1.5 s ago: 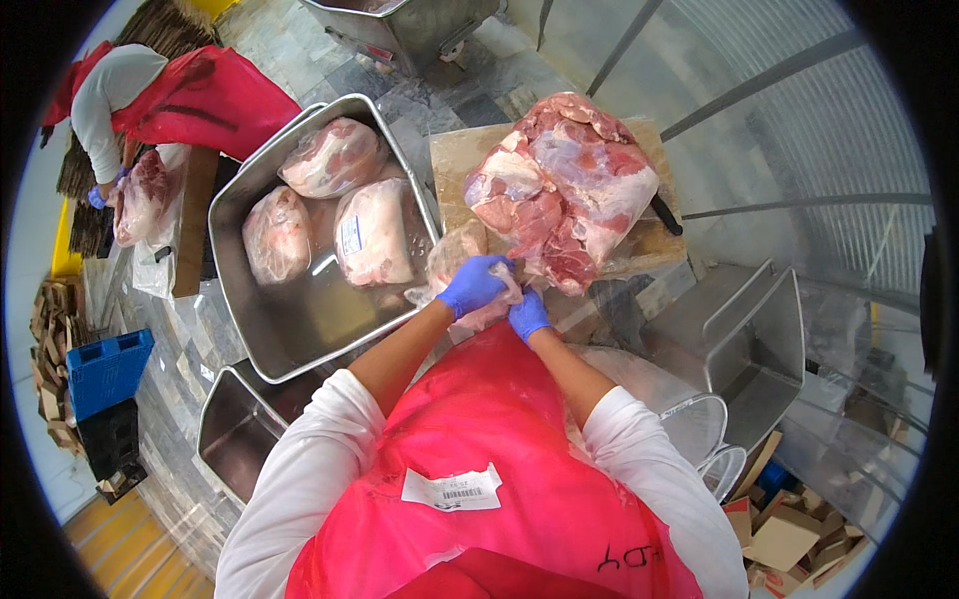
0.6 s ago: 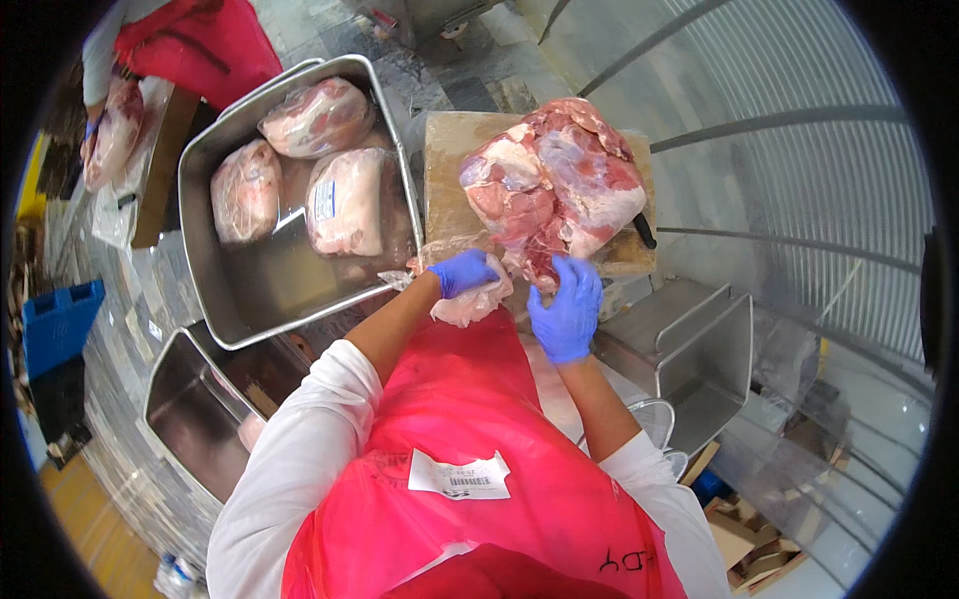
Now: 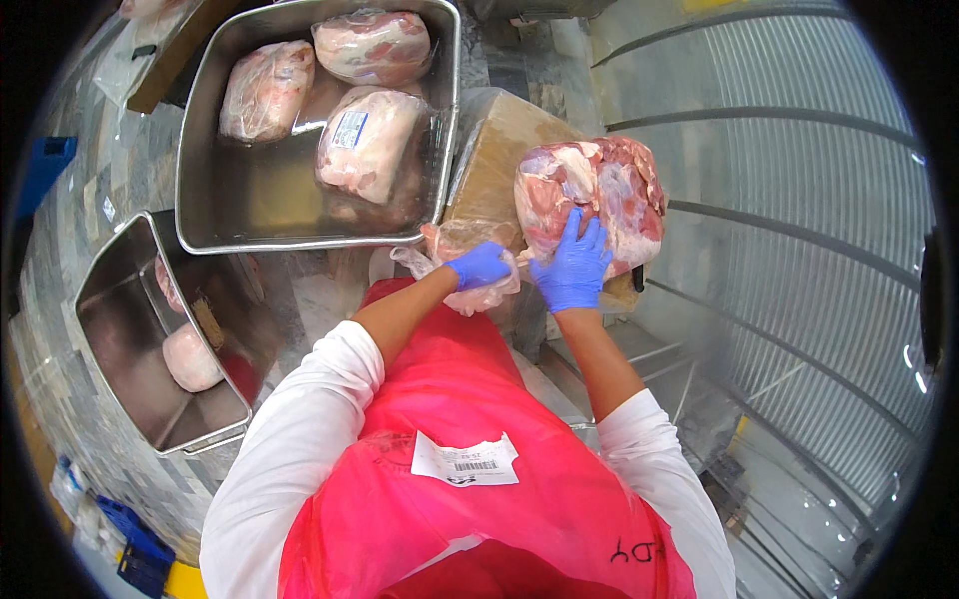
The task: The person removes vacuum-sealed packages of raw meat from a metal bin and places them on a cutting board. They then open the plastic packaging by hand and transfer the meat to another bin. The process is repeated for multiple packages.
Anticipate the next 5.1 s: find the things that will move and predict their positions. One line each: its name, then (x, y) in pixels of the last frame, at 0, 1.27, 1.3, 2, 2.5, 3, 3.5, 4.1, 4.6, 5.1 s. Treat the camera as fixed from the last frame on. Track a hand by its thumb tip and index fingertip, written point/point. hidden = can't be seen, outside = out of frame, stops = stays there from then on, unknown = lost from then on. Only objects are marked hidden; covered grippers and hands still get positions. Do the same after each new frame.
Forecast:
crumpled clear plastic wrapper: (470, 265) (475, 277) (475, 277) (464, 270) (466, 263) (485, 274) (456, 274) (438, 273) (445, 278) (448, 291)
left hand: (508, 269)/(508, 272) (519, 279)/(520, 280) (520, 279)/(521, 281) (489, 263)/(488, 262) (512, 291)/(510, 290) (527, 306)/(528, 300) (498, 308)/(501, 301) (469, 305)/(470, 303) (465, 292)/(470, 284) (466, 288)/(471, 281)
right hand: (536, 261)/(582, 210) (555, 246)/(581, 211) (555, 246)/(581, 211) (557, 245)/(578, 212) (557, 244)/(578, 212) (561, 243)/(579, 214) (530, 270)/(526, 267) (524, 263)/(521, 264) (526, 263)/(522, 266) (515, 282)/(513, 282)

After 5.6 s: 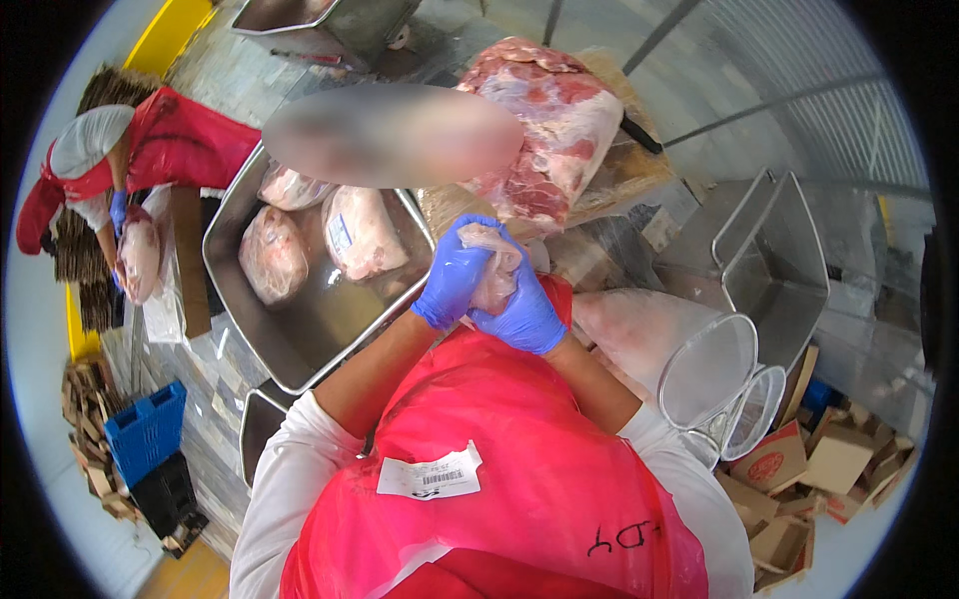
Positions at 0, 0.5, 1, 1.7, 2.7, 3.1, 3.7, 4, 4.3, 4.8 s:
large raw meat cut: (539, 132) (539, 132) (539, 132) (525, 136) (518, 139) (530, 135) (525, 137) (527, 135) (532, 136) (495, 166)
crumpled clear plastic wrapper: (491, 267) (731, 301) (764, 398) hidden hidden hidden hidden hidden hidden hidden
left hand: (493, 244)/(496, 229) (626, 276)/(644, 224) (468, 226)/(470, 224) (495, 219)/(501, 223) (437, 185)/(447, 188) (452, 195)/(458, 193) (460, 177)/(471, 174) (482, 187)/(500, 179) (469, 194)/(481, 187) (429, 183)/(433, 203)
right hand: (472, 301)/(493, 241) (693, 316)/(731, 299) (752, 384)/(769, 393) (594, 96)/(593, 85) (584, 106)/(602, 102) (617, 105)/(619, 103) (636, 102)/(629, 99) (629, 101)/(620, 95) (628, 113)/(623, 114) (565, 150)/(552, 156)

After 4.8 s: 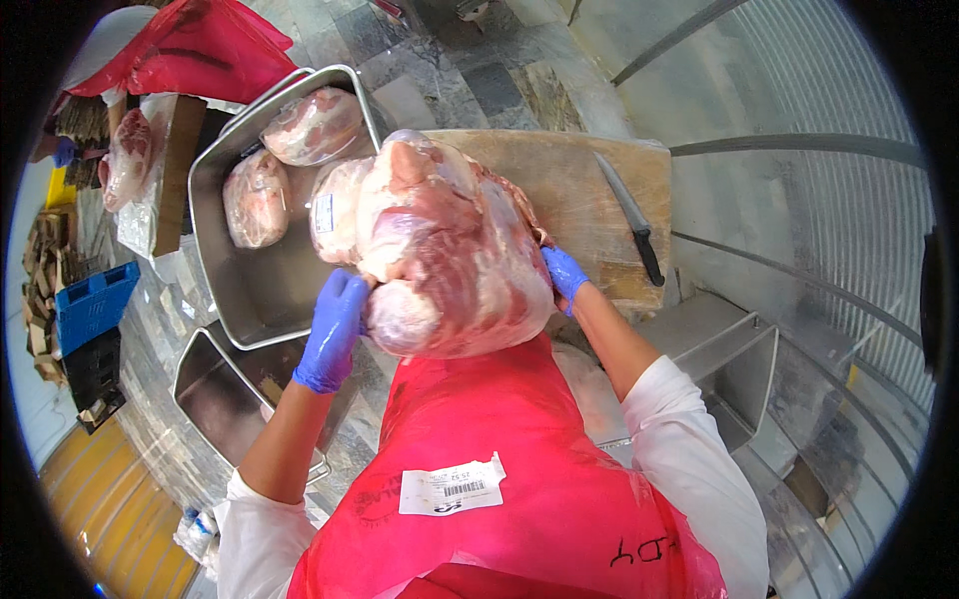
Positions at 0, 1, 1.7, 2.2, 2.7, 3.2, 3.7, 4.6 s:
large raw meat cut: (453, 247) (532, 240) (535, 240) (536, 241) (535, 238) (533, 238) (536, 253) (539, 257)
left hand: (366, 277)/(365, 294) (519, 332)/(475, 295) (531, 337)/(489, 302) (534, 336)/(490, 302) (530, 336)/(491, 302) (523, 335)/(486, 301) (570, 206)/(587, 157) (584, 191)/(583, 147)
right hand: (534, 246)/(522, 241) (588, 263)/(584, 217) (583, 252)/(587, 224) (580, 317)/(608, 259) (586, 290)/(599, 251) (577, 286)/(598, 256) (577, 284)/(596, 252) (613, 268)/(628, 261)

